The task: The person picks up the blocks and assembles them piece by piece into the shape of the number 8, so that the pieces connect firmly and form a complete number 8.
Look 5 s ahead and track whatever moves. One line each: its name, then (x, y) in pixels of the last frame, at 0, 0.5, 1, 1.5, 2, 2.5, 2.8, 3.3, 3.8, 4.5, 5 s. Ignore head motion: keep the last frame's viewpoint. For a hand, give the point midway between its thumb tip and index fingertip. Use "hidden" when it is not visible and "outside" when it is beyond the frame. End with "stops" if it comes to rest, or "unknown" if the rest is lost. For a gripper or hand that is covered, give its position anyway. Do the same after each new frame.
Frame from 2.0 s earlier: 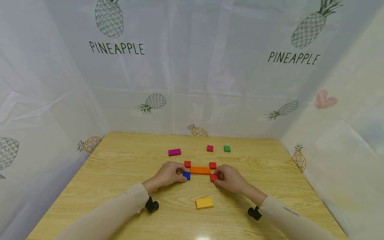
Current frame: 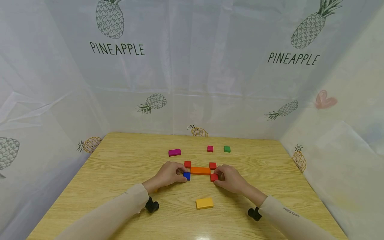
small green square block: (227, 149) (227, 149) (227, 149) (227, 149) (227, 149) (227, 149) (227, 149) (227, 149) (227, 153) (222, 173) (217, 183)
right hand: (217, 181) (216, 181) (218, 175) (229, 158) (230, 151) (228, 149) (228, 150) (229, 150) (229, 155) (223, 177) (217, 188)

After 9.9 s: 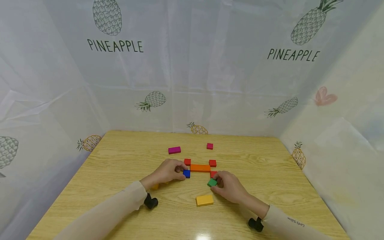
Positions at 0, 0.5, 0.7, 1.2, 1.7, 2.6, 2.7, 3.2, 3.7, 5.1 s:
yellow rectangular block: (205, 201) (205, 201) (205, 201) (205, 201) (205, 201) (200, 193) (200, 191) (201, 188) stops
left hand: (187, 176) (186, 173) (179, 171) (176, 182) (202, 204) (198, 197) (198, 195) (199, 192) stops

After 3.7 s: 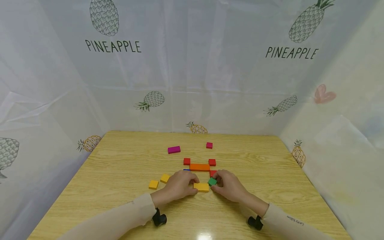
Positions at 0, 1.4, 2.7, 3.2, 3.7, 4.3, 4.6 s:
left hand: (199, 192) (199, 191) (187, 180) (166, 178) (164, 180) (165, 182) (171, 183)

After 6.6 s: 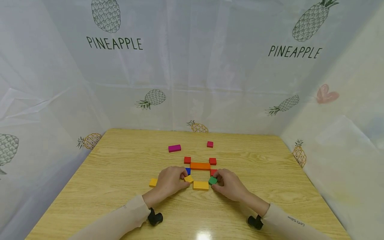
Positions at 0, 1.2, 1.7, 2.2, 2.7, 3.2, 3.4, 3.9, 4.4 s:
right hand: (214, 186) (214, 186) (214, 186) (214, 185) (219, 165) (215, 146) (213, 145) (211, 145) (211, 148)

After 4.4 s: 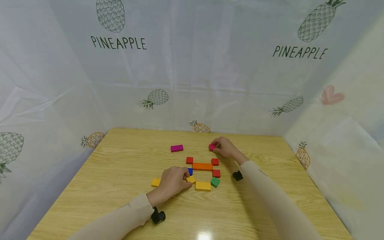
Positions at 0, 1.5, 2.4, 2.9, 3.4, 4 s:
right hand: (213, 149) (213, 156) stops

